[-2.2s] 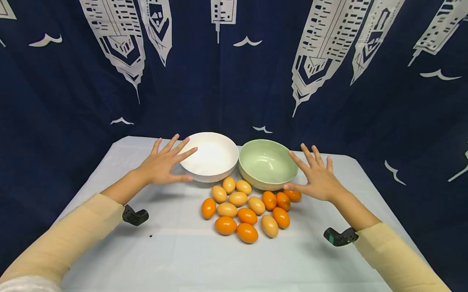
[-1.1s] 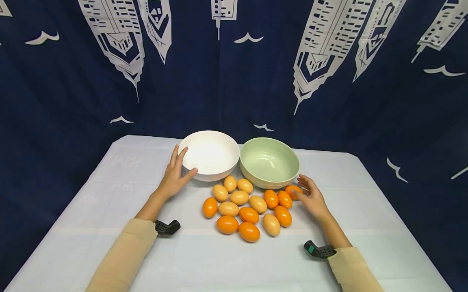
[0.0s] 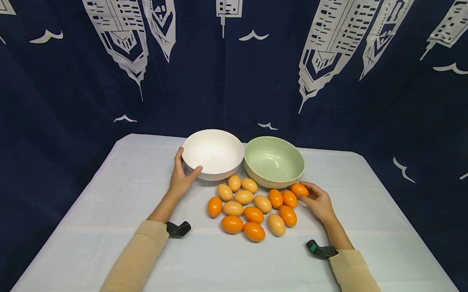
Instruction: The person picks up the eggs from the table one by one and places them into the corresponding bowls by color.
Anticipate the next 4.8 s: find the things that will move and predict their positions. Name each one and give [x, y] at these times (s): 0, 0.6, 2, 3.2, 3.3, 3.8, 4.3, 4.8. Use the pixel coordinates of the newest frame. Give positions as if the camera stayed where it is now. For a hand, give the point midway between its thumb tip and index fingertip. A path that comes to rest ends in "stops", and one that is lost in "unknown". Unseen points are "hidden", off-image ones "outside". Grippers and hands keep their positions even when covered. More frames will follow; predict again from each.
dark orange egg: [299, 191] [300, 191] [310, 164] [275, 150] [271, 149] [253, 147] [235, 148] [224, 150]
right hand: [303, 189] [303, 189] [314, 162] [280, 149] [276, 148] [257, 146] [239, 147] [227, 149]

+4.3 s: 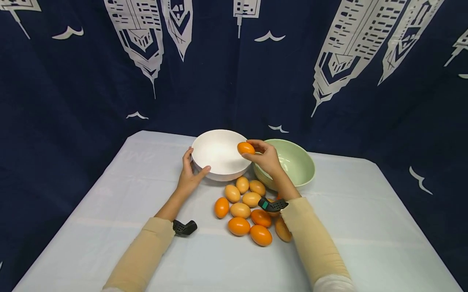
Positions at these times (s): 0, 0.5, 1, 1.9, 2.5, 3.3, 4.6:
dark orange egg: [246, 149] [234, 150] [221, 150] [216, 164] [217, 167] [220, 164] [220, 164]
right hand: [250, 148] [237, 150] [225, 149] [221, 164] [221, 164] [233, 157] [282, 177]

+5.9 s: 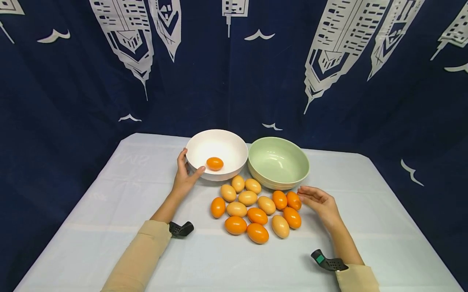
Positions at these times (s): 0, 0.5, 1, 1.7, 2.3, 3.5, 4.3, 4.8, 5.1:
dark orange egg: [294, 200] [294, 200] [294, 200] [296, 198] [299, 192] [274, 170] [239, 157] [223, 160] [217, 161]
right hand: [305, 193] [300, 197] [298, 198] [301, 197] [304, 192] [277, 166] [242, 154] [227, 157] [219, 159]

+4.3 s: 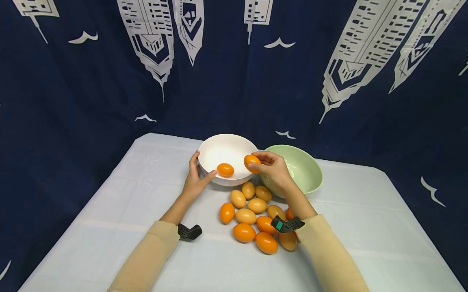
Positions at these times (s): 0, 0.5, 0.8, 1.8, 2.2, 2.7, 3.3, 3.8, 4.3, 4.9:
dark orange egg: [252, 163] [237, 165] [230, 166] [225, 171] [225, 173] [225, 174] [227, 170] [236, 170] stops
right hand: [256, 160] [240, 162] [232, 163] [226, 171] [228, 174] [228, 174] [228, 167] [231, 162] [245, 166] [264, 174]

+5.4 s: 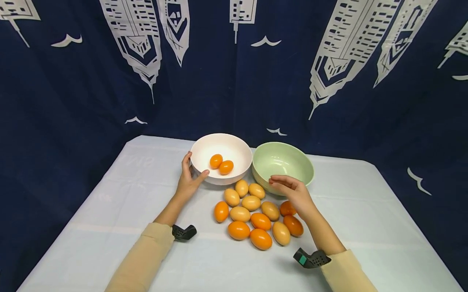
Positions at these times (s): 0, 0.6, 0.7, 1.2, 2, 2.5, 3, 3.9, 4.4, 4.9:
right hand: [277, 181] [303, 190] [305, 191] [302, 198] [296, 203] [294, 204] [294, 206] [296, 204] [299, 201] [299, 199]

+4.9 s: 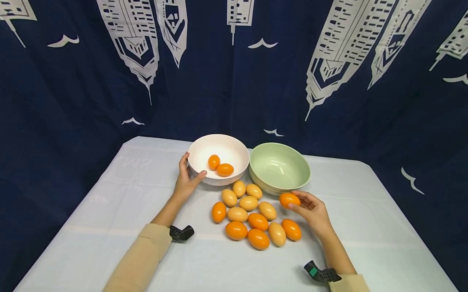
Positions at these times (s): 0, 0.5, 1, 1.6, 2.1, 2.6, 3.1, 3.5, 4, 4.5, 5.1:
dark orange egg: [290, 200] [280, 193] [270, 186] [254, 174] [240, 169] [227, 166] [220, 165] [213, 164] [208, 165] [208, 168] [208, 171]
right hand: [296, 199] [287, 191] [276, 183] [259, 172] [245, 166] [233, 162] [223, 162] [217, 162] [212, 162] [211, 166] [211, 169]

